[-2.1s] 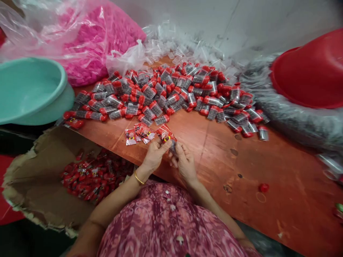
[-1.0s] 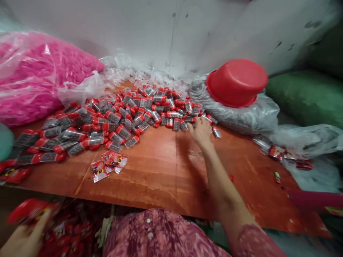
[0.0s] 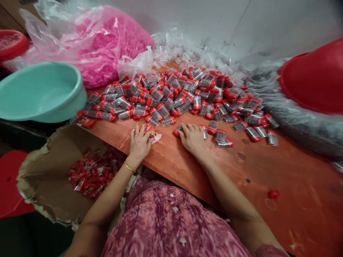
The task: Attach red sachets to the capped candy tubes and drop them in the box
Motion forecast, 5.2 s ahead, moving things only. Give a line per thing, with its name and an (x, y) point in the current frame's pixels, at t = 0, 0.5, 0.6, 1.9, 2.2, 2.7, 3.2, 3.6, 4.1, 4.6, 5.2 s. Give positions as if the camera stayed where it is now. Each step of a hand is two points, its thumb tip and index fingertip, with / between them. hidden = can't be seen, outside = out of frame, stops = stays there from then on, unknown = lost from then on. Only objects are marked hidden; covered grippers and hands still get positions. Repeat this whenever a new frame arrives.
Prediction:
red-capped candy tube: (179, 131) (181, 131) (181, 131) (180, 137) (184, 152) (181, 153) (179, 156) (185, 153) hidden hidden (184, 148)
red printed sachet: (154, 136) (153, 135) (153, 135) (157, 137) (163, 138) (168, 140) (169, 141) (170, 141) (173, 141) (173, 143) (159, 139)
left hand: (152, 138)/(151, 131) (152, 139)/(150, 130) (152, 139)/(148, 128) (160, 135)/(157, 139) (165, 134)/(162, 140) (170, 137)/(166, 142) (170, 135)/(167, 144) (171, 135)/(166, 145) (176, 138)/(171, 148) (175, 140)/(169, 151) (160, 134)/(155, 145)
right hand: (181, 130)/(183, 125) (157, 133)/(159, 134) (160, 131)/(159, 132) (181, 137)/(177, 133) (186, 150)/(182, 152) (182, 151)/(181, 154) (181, 155)/(179, 158) (184, 151)/(183, 155) (177, 150)/(176, 145) (178, 149)/(176, 146) (181, 152)/(187, 142)

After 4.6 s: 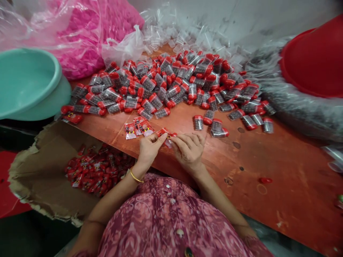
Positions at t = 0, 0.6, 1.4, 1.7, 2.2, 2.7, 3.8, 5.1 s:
red-capped candy tube: hidden (178, 141) (180, 147) (175, 149) (172, 145) (172, 143) (171, 148) (168, 142)
red printed sachet: (166, 137) (151, 133) (159, 134) (160, 135) (159, 134) (158, 135) (165, 133) (161, 131)
left hand: (167, 133)/(162, 146) (152, 128)/(147, 140) (158, 129)/(156, 138) (159, 130)/(157, 139) (160, 131)/(160, 135) (169, 136)/(164, 134) (173, 143)/(168, 133) (172, 137)/(172, 139)
right hand: (171, 142)/(169, 140) (175, 145)/(181, 134) (188, 146)/(177, 146) (181, 154)/(174, 146) (175, 153)/(172, 140) (173, 148)/(172, 136) (180, 138)/(176, 135) (170, 145)/(167, 149)

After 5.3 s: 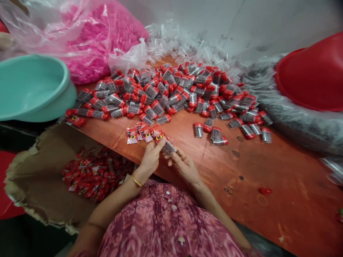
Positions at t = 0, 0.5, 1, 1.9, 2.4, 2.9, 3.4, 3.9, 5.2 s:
red printed sachet: (158, 135) (159, 143) hidden hidden hidden hidden hidden hidden hidden
red-capped candy tube: (198, 130) (198, 130) (194, 128) (180, 137) (180, 137) (179, 136) (179, 150) (173, 149) (175, 143)
red printed sachet: hidden (147, 134) (147, 134) (151, 129) (157, 134) (156, 137) (158, 137) (158, 137) (162, 129)
left hand: (168, 137)/(170, 140) (169, 150)/(171, 154) (88, 168)/(77, 163) (154, 133)/(157, 129) (163, 138)/(160, 143) (159, 132)/(155, 137) (159, 132)/(157, 136) (166, 137)/(161, 138) (166, 137)/(167, 139)
right hand: (171, 153)/(166, 151) (165, 152)/(172, 154) (192, 131)/(193, 126) (156, 134)/(155, 133) (165, 137)/(165, 146) (173, 137)/(173, 134) (176, 155)/(175, 145) (171, 155)/(171, 144) (171, 146)/(172, 136)

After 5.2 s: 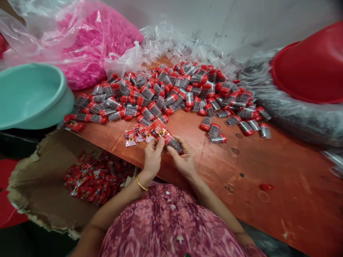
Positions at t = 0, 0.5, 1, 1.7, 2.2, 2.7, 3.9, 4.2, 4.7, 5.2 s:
red-capped candy tube: (173, 143) (171, 145) (169, 142) (166, 143) (155, 145) hidden hidden hidden hidden hidden
red printed sachet: (159, 131) (157, 133) (158, 133) (157, 138) (151, 141) hidden hidden hidden hidden hidden
red-capped candy tube: (206, 124) (206, 124) (206, 124) (206, 124) (206, 124) (197, 126) (179, 137) stops
red printed sachet: hidden hidden hidden hidden hidden (149, 136) (153, 133) (153, 129) (154, 135) (155, 137)
left hand: (163, 138)/(164, 140) (167, 137)/(166, 138) (169, 138)/(167, 141) (168, 140)/(169, 141) (163, 147)/(165, 147) unknown
right hand: (169, 147)/(170, 137) (167, 148)/(168, 138) (171, 144)/(172, 145) (167, 148)/(167, 147) (158, 151)/(165, 154) (194, 125)/(198, 119) (156, 135)/(157, 130) (156, 129)/(156, 135) (159, 136)/(158, 144) (185, 136)/(174, 133)

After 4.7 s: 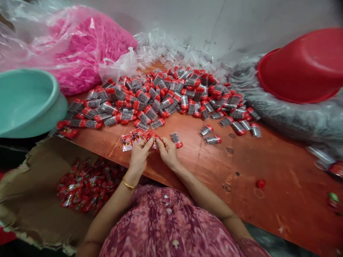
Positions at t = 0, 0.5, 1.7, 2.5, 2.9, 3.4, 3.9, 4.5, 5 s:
red-capped candy tube: (176, 140) (177, 142) (176, 159) (170, 151) (168, 146) (166, 148) (166, 146) (164, 145) (156, 151)
red printed sachet: (152, 138) (153, 141) (157, 144) (157, 138) (156, 135) (155, 136) (157, 135) (156, 138) (151, 147)
left hand: (155, 138)/(153, 140) (152, 136)/(149, 141) (158, 139)/(156, 145) (166, 144)/(159, 141) (164, 140)/(158, 139) (164, 140)/(160, 140) (167, 141)/(165, 142) (166, 142)/(165, 143) (163, 153)/(161, 156)
right hand: (156, 140)/(155, 148) (182, 138)/(171, 136) (175, 168)/(171, 151) (167, 156)/(167, 143) (165, 152)/(167, 139) (161, 152)/(164, 138) (166, 149)/(166, 149) (166, 150)/(164, 148) (162, 157)/(168, 154)

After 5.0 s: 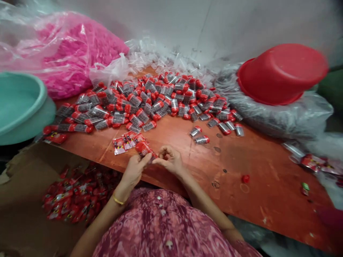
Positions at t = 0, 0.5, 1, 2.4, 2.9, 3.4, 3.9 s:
red-capped candy tube: (196, 131) (189, 137) (186, 142) stops
red printed sachet: hidden (142, 141) (142, 141) (147, 146) (147, 144) (153, 137) (159, 141)
left hand: (154, 154)/(153, 156) (78, 195)/(71, 192) (145, 144)/(144, 140) (143, 147)/(143, 139) (145, 145)/(138, 136) (153, 136)/(153, 138) (161, 141)/(160, 143)
right hand: (153, 158)/(159, 155) (188, 139)/(188, 130) (182, 145)/(182, 136) (148, 149)/(148, 141) (154, 144)/(151, 144) (156, 141)/(152, 138) (164, 142)/(162, 147)

